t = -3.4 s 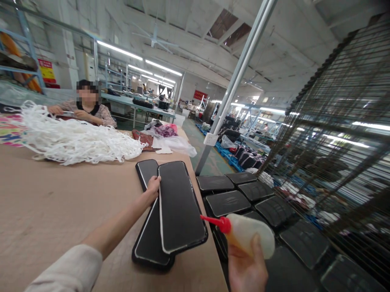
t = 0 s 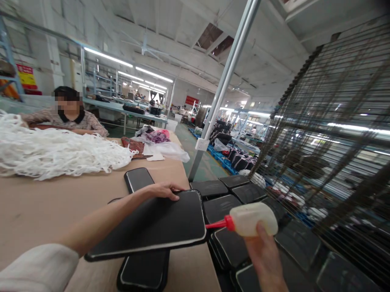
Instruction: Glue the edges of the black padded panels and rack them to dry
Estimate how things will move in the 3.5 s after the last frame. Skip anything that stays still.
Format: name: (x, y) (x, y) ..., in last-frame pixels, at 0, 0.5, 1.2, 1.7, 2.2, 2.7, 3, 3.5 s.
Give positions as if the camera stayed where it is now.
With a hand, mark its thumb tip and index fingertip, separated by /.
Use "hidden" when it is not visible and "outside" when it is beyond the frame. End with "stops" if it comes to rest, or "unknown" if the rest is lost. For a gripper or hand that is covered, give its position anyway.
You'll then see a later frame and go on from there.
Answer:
black padded panel: (155, 225) (150, 230) (148, 238) (148, 252) (152, 253) (153, 252) (156, 249) (161, 239)
glue bottle with red nozzle: (250, 221) (244, 220) (254, 232) (256, 241) (242, 240) (231, 240) (227, 241) (221, 246)
left hand: (179, 200)/(187, 193) (177, 208)/(187, 204) (174, 206)/(182, 201) (176, 209)/(183, 203) (177, 206)/(181, 203) (176, 202)/(178, 199) (176, 197)/(177, 196) (175, 193)/(176, 193)
right hand: (259, 221)/(256, 212) (252, 220)/(252, 205) (261, 234)/(265, 218) (261, 244)/(268, 237) (247, 241)/(252, 231) (238, 241)/(242, 229) (233, 241)/(237, 227) (227, 247)/(230, 229)

